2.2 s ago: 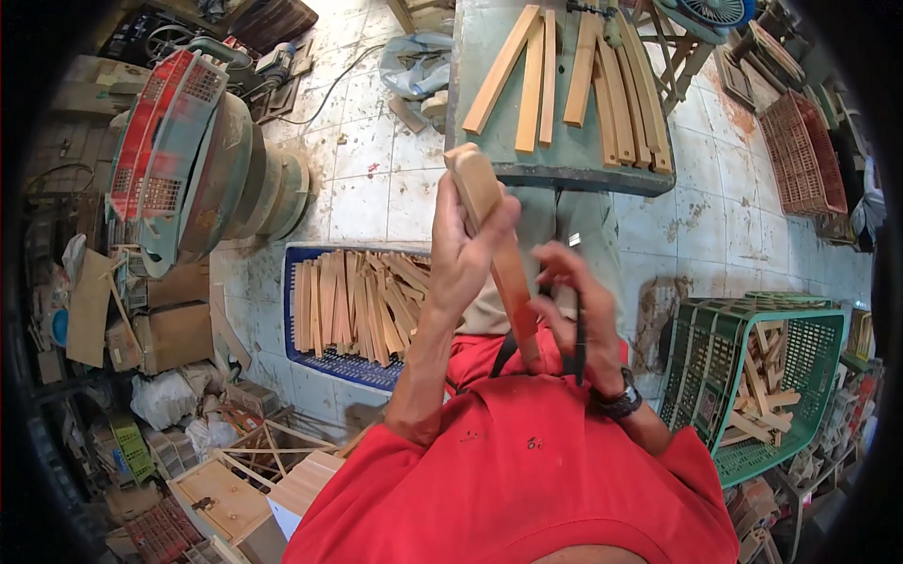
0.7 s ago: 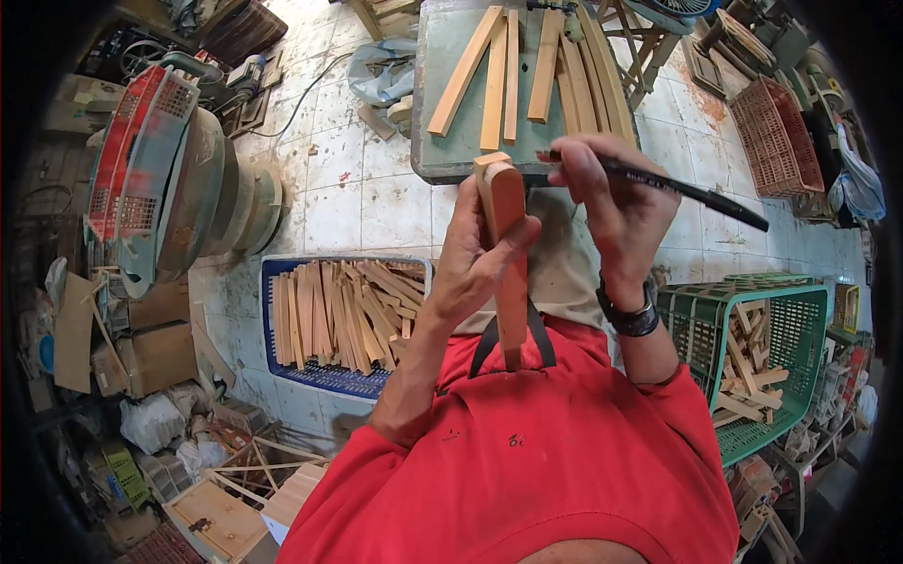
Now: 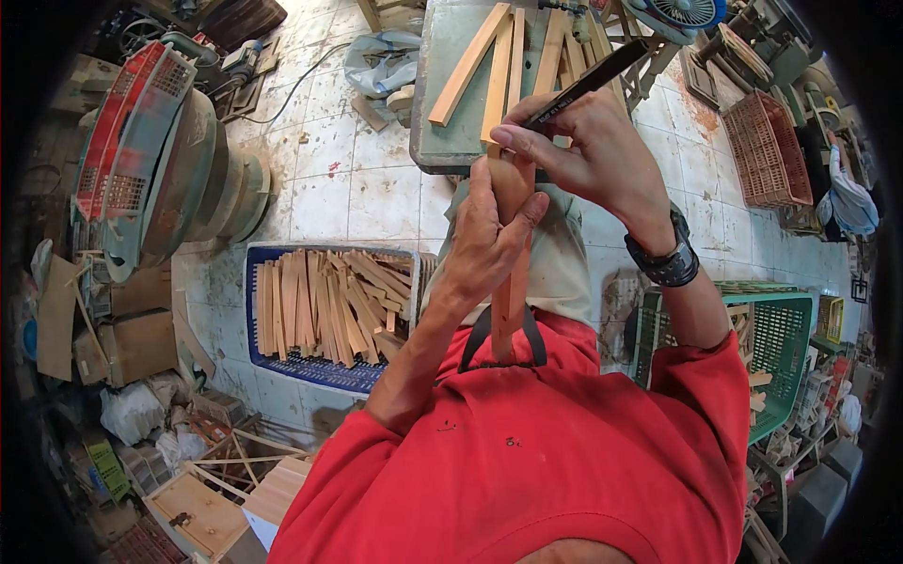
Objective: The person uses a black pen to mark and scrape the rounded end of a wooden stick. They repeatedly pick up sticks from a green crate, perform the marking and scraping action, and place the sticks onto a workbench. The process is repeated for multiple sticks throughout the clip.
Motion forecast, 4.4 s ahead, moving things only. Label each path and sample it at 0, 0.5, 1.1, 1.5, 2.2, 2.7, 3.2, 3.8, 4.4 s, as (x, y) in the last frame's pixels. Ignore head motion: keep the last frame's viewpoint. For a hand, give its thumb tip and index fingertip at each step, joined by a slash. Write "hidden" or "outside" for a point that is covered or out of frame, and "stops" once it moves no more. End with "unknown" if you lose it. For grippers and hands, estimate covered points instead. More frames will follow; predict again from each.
black pen: (581, 87) (564, 82) (623, 98) (526, 313) (650, 296) (553, 310) (543, 302) (518, 270) (549, 279)
wooden stick with rounded ends: (514, 257) (512, 257) (509, 253) (495, 242) (627, 243) (511, 234) (499, 236) (482, 201) (494, 243)
square-ended wooden stick: (499, 254) (498, 254) (495, 249) (485, 243) (609, 237) (498, 233) (487, 236) (470, 202) (480, 246)
left hand: (543, 196)/(512, 170) (543, 195)/(512, 159) (535, 197)/(506, 176) (495, 186)/(482, 160) (586, 332)/(603, 280) (458, 133)/(443, 102) (472, 167)/(456, 126) (453, 136)/(440, 94) (485, 177)/(473, 128)
right hand: (495, 138)/(537, 135) (487, 143)/(540, 143) (561, 101)/(549, 102) (482, 271)/(498, 243) (628, 234)/(592, 217) (518, 278)/(515, 261) (507, 273)/(495, 267) (488, 241)/(484, 225) (509, 251)/(472, 243)

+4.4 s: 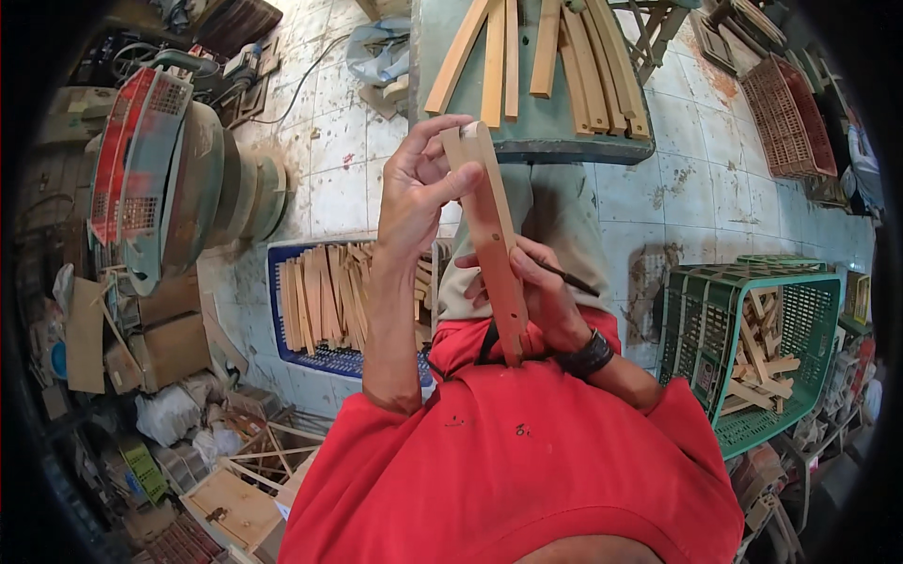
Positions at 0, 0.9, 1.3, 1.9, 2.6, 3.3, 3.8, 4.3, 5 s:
black pen: (559, 274) (555, 271) (546, 293) (547, 308) (609, 247) (622, 144) (657, 155) (584, 82) (513, 51)
wooden stick with rounded ends: (497, 240) (495, 240) (480, 247) (472, 246) (488, 254) (500, 255) (507, 258) (522, 253) (526, 256)
square-ended wooden stick: (483, 244) (480, 246) (464, 251) (458, 248) (475, 244) (489, 248) (494, 253) (500, 258) (504, 263)
left hand: (480, 172)/(463, 120) (473, 172)/(457, 118) (444, 196)/(433, 120) (440, 210)/(450, 128) (495, 211)/(476, 162) (511, 211)/(496, 163) (522, 210)/(504, 162) (539, 192)/(512, 182) (545, 194)/(521, 170)
right hand: (514, 247)/(477, 238) (514, 242)/(478, 240) (496, 273)/(466, 255) (490, 284)/(467, 255) (572, 196)/(572, 147) (504, 141)/(503, 135) (545, 131)/(538, 124) (483, 129)/(506, 121) (473, 126)/(509, 104)

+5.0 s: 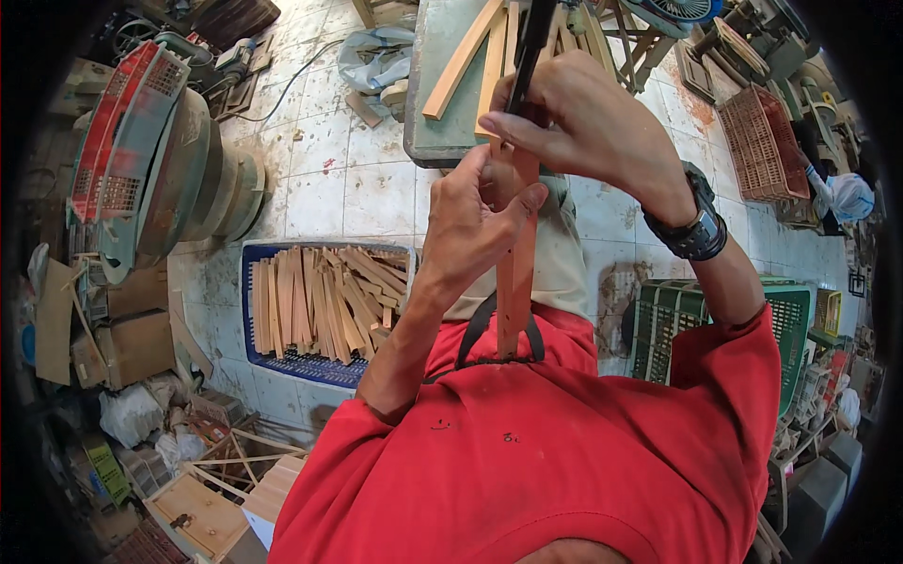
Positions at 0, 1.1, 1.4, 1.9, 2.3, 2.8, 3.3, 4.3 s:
black pen: (528, 59) (655, 255) (633, 263) (626, 169) (591, 62) (641, 260) (583, 276) (539, 312)
wooden stick with rounded ends: (518, 251) (654, 189) (634, 201) (622, 109) (591, 37) (646, 189) (567, 156) (492, 208)
square-ended wooden stick: (504, 250) (636, 185) (614, 201) (609, 109) (573, 48) (538, 60) stops
square-ended wooden stick: (461, 55) (461, 55) (461, 55) (461, 55) (461, 55) (465, 45) (462, 116) (475, 213)
wooden stick with drilled hole: hidden (556, 57) (559, 71) (548, 87) stops
left hand: (538, 193)/(517, 171) (545, 91)/(533, 65) (537, 93)/(544, 86) (531, 115)/(530, 100) (543, 115)/(537, 103) (472, 63)/(449, 54) (468, 130)/(478, 114) (472, 152)/(442, 96)
right hand: (485, 121)/(516, 107) (652, 203)/(639, 195) (629, 217)/(620, 215) (617, 128)/(627, 119) (588, 43)/(604, 37) (636, 217)/(653, 203) (563, 220)/(591, 189) (495, 278)/(508, 222)

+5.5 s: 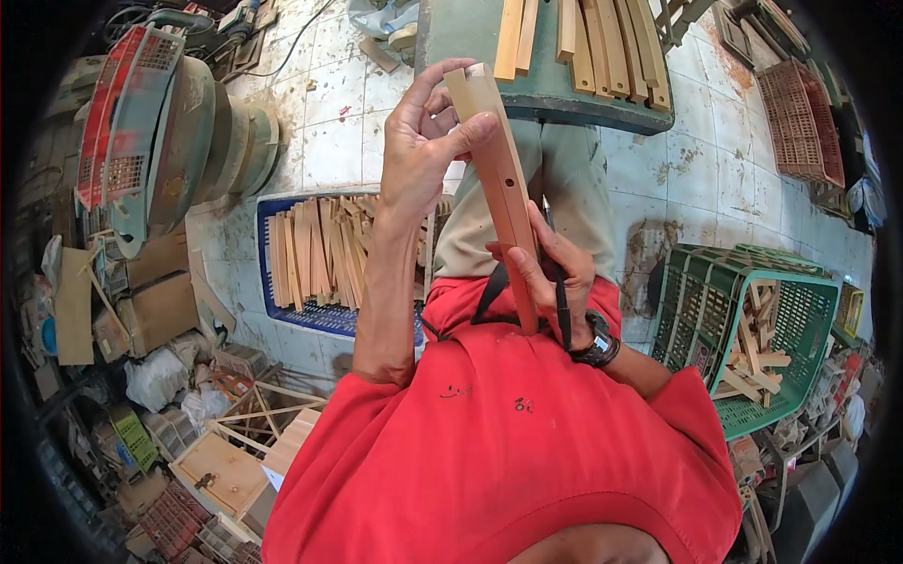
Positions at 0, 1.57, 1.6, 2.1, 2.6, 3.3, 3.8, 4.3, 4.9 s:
black pen: (562, 306) (582, 280) (584, 283) (585, 291) (574, 288) (589, 288) (713, 135) (697, 92) (719, 119)
wooden stick with rounded ends: (508, 190) (493, 212) (492, 214) (491, 205) (497, 213) (520, 201) (522, 212) (529, 209) (537, 213)
square-ended wooden stick: (492, 196) (474, 203) (474, 205) (480, 192) (487, 198) (509, 188) (514, 199) (522, 199) (529, 202)
left hand: (495, 120)/(469, 64) (452, 174)/(437, 66) (450, 175)/(437, 65) (424, 141)/(457, 55) (444, 153)/(471, 63) (529, 149)/(501, 108) (538, 164)/(514, 114) (541, 162)/(524, 116) (554, 169)/(534, 116)
right hand: (511, 253)/(527, 205) (514, 269)/(484, 235) (510, 272)/(484, 235) (505, 259)/(492, 224) (503, 262)/(498, 229) (516, 245)/(505, 209) (670, 103)/(618, 67) (579, 47)/(564, 52) (598, 63)/(586, 70)

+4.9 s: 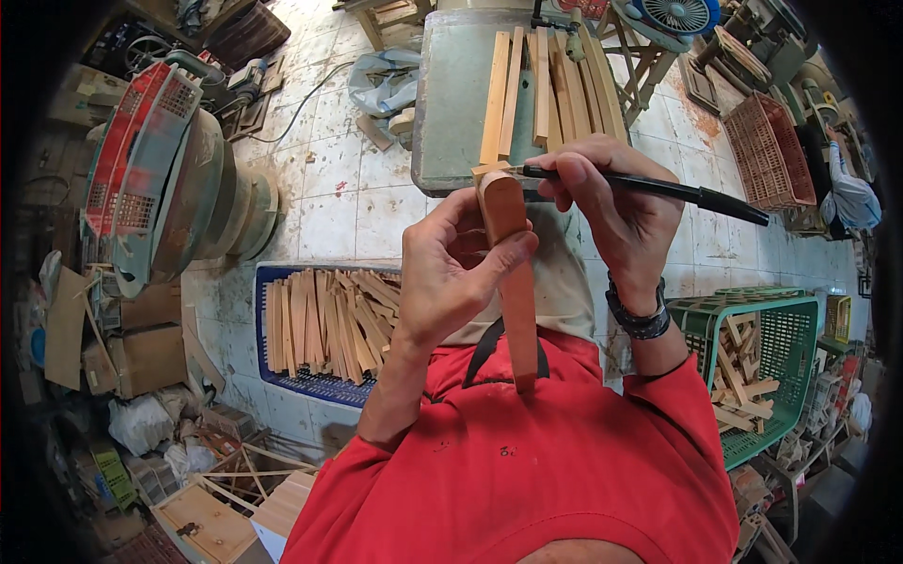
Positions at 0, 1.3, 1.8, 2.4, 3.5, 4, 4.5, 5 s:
black pen: (646, 186) (571, 86) (665, 126) (567, 272) (503, 321) (518, 302) (523, 299) (520, 308)
wooden stick with rounded ends: (515, 279) (525, 280) (516, 276) (548, 229) (500, 252) (496, 263) stops
square-ended wooden stick: (508, 271) (509, 277) (505, 271) (530, 222) (484, 260) (482, 268) stops
left hand: (526, 243)/(511, 201) (532, 224)/(513, 208) (528, 226)/(512, 201) (509, 272)/(480, 191) (468, 187)/(457, 140) (479, 204)/(464, 151) (480, 203)/(470, 156) (488, 207)/(475, 157)
right hand: (553, 160)/(546, 165) (482, 144)/(540, 154) (584, 111)/(561, 98) (533, 226)/(525, 209) (482, 281)/(502, 235) (481, 284)/(485, 263) (485, 281)/(488, 257) (488, 285)/(489, 266)

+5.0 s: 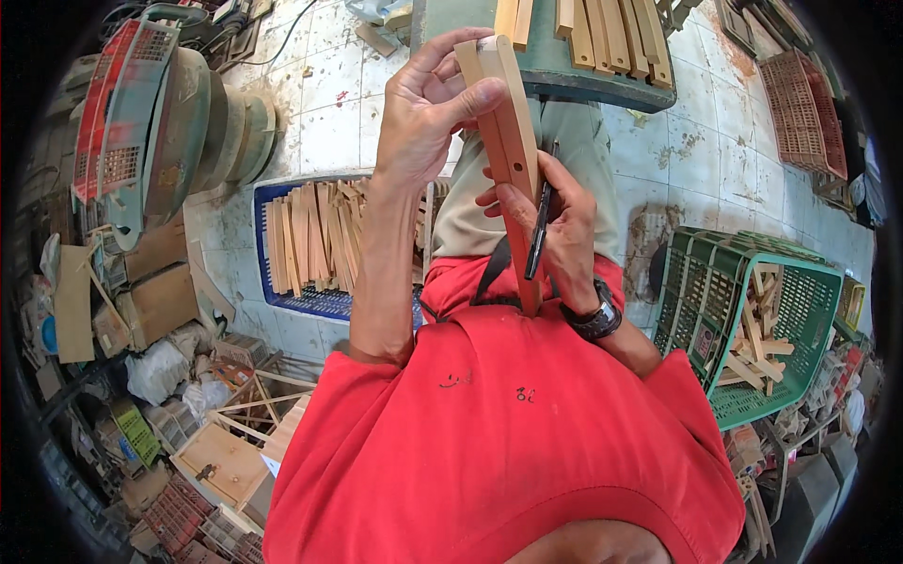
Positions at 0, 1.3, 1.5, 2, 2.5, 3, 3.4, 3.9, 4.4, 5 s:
black pen: (540, 216) (570, 239) (566, 245) (560, 239) (565, 232) (678, 196) (707, 80) (712, 86) (755, 74) outside
wooden stick with rounded ends: (515, 166) (507, 184) (508, 179) (505, 177) (513, 168) (524, 179) (528, 184) (534, 182) (542, 179) (547, 184)
square-ended wooden stick: (498, 172) (486, 187) (492, 171) (493, 171) (501, 158) (516, 165) (520, 170) (526, 169) (527, 168) (529, 178)
left hand: (501, 89)/(484, 34) (465, 136)/(443, 41) (450, 130)/(432, 25) (497, 130)/(453, 48) (522, 121)/(453, 40) (537, 137)/(496, 67) (545, 134)/(502, 58) (549, 136)/(511, 64) (561, 126)/(519, 63) (572, 115)/(531, 63)
right hand: (502, 186)/(503, 164) (529, 213)/(485, 195) (528, 226)/(492, 190) (520, 219)/(493, 185) (524, 205)/(500, 178) (668, 114)/(615, 71) (616, 46)/(591, 23) (607, 49)/(589, 29) (664, 15)/(635, 6) (507, 14)/(548, 19)

